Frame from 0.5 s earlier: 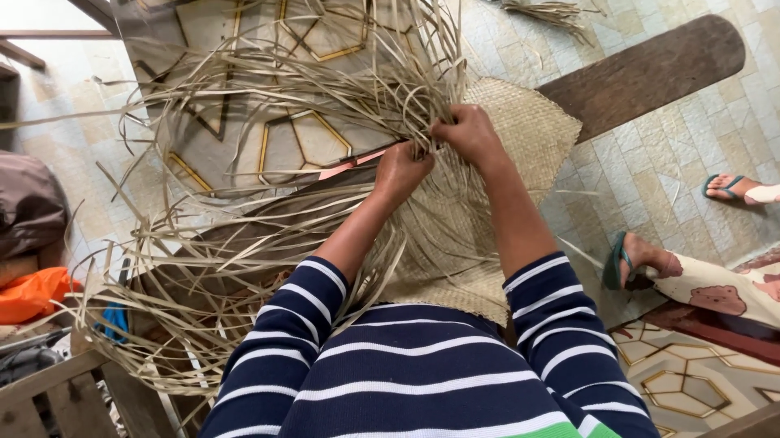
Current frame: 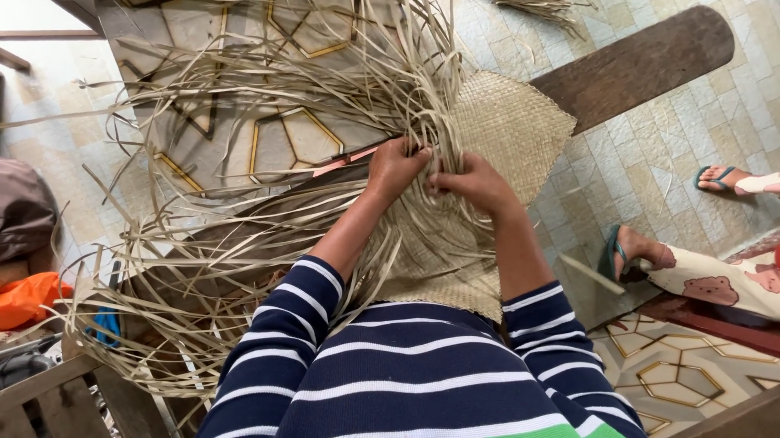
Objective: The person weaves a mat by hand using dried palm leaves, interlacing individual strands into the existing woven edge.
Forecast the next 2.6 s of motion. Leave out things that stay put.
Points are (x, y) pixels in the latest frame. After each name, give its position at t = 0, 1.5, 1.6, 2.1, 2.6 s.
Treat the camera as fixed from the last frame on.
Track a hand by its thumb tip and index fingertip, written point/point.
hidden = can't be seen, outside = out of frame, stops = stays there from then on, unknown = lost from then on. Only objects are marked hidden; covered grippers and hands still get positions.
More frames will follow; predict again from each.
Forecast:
bunch of dried palm leaf strands: (431, 144) (430, 120) stops
left hand: (426, 149)/(424, 150) (436, 155)/(433, 148) (432, 146)/(430, 142) (424, 142)/(414, 153) (424, 93)/(420, 95)
right hand: (426, 182)/(430, 176) (437, 135)/(440, 130) (439, 121)/(446, 117) (482, 114)/(521, 84) (466, 206)/(463, 224)

